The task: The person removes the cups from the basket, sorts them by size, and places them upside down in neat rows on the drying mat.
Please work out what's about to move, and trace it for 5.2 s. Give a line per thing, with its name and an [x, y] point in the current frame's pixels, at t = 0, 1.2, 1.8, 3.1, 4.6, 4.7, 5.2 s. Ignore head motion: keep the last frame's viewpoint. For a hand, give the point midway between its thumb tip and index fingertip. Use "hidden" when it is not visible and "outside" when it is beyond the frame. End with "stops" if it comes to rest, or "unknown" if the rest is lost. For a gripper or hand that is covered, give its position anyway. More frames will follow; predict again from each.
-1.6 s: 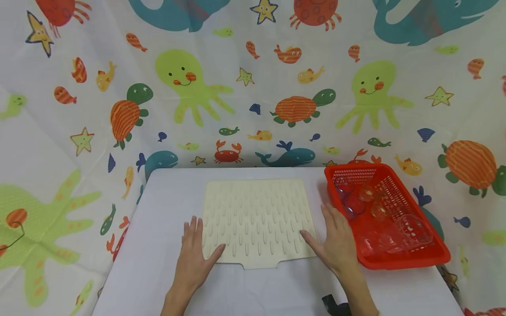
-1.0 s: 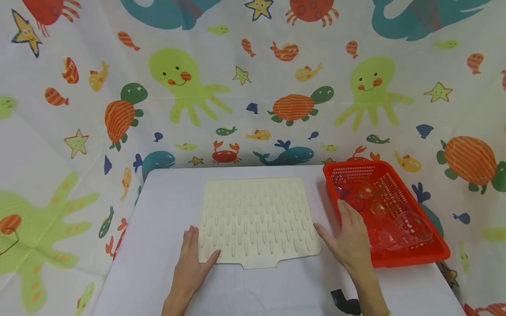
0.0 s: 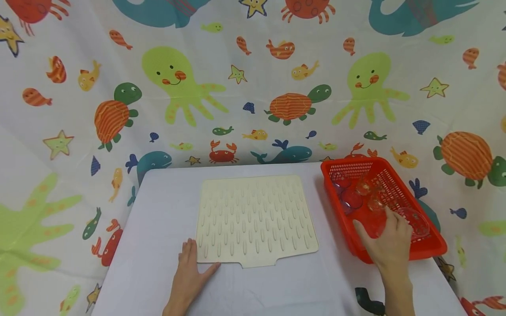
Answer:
tall pink transparent cup: [377, 235] [377, 235] [376, 232] [376, 229] [336, 214] [330, 215] [304, 222]
right hand: [369, 216] [382, 227] [379, 226] [378, 222] [333, 215] [328, 216] [301, 223]

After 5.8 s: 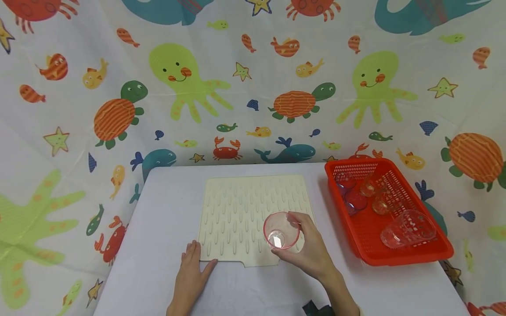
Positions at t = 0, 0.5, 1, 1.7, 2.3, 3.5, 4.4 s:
tall pink transparent cup: [281, 232] [271, 235] [268, 239] [263, 247] [262, 249] [256, 241] [255, 247]
left hand: [201, 255] [217, 241] [248, 242] [256, 247] [257, 250] [250, 242] [224, 259]
right hand: [275, 234] [265, 237] [261, 240] [256, 248] [257, 249] [250, 251] [269, 241]

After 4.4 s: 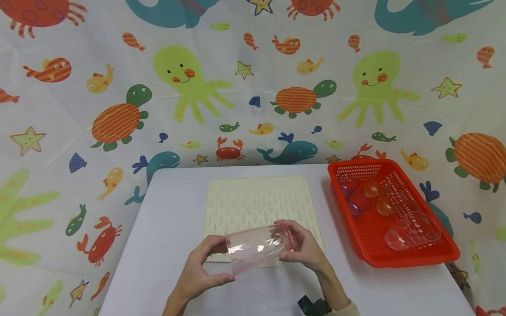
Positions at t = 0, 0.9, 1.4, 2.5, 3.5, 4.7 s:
tall pink transparent cup: [258, 247] [253, 236] [241, 217] [228, 186] [224, 184] [225, 183]
left hand: [227, 258] [232, 259] [216, 257] [204, 254] stops
right hand: [271, 240] [250, 219] [236, 201] [221, 176] [217, 174] [216, 169]

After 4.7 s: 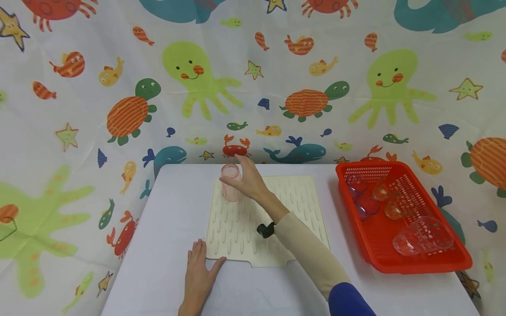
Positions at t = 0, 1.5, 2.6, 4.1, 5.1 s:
right hand: [223, 167] [260, 202] [378, 207] [435, 234] [432, 233]

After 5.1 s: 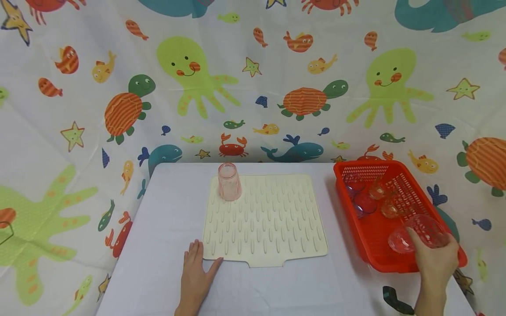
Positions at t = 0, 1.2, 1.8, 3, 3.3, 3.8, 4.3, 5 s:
tall clear cup: [417, 234] [410, 216] [388, 209] [324, 218] [307, 223] [293, 229] [287, 229] [277, 236]
right hand: [429, 232] [421, 212] [394, 204] [319, 219] [301, 225] [286, 229] [281, 229] [271, 236]

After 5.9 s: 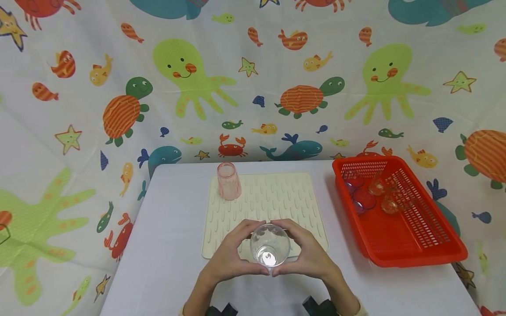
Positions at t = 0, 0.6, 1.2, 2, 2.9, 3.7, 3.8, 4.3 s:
tall clear cup: [270, 246] [268, 245] [266, 243] [261, 242] [256, 249] [262, 241] [265, 238] [267, 214]
left hand: [264, 248] [264, 246] [262, 243] [256, 243] [227, 260] [235, 258] [231, 255] [213, 255]
right hand: [266, 247] [269, 246] [256, 253] [255, 254] [271, 246] [269, 230] [269, 226] [268, 200]

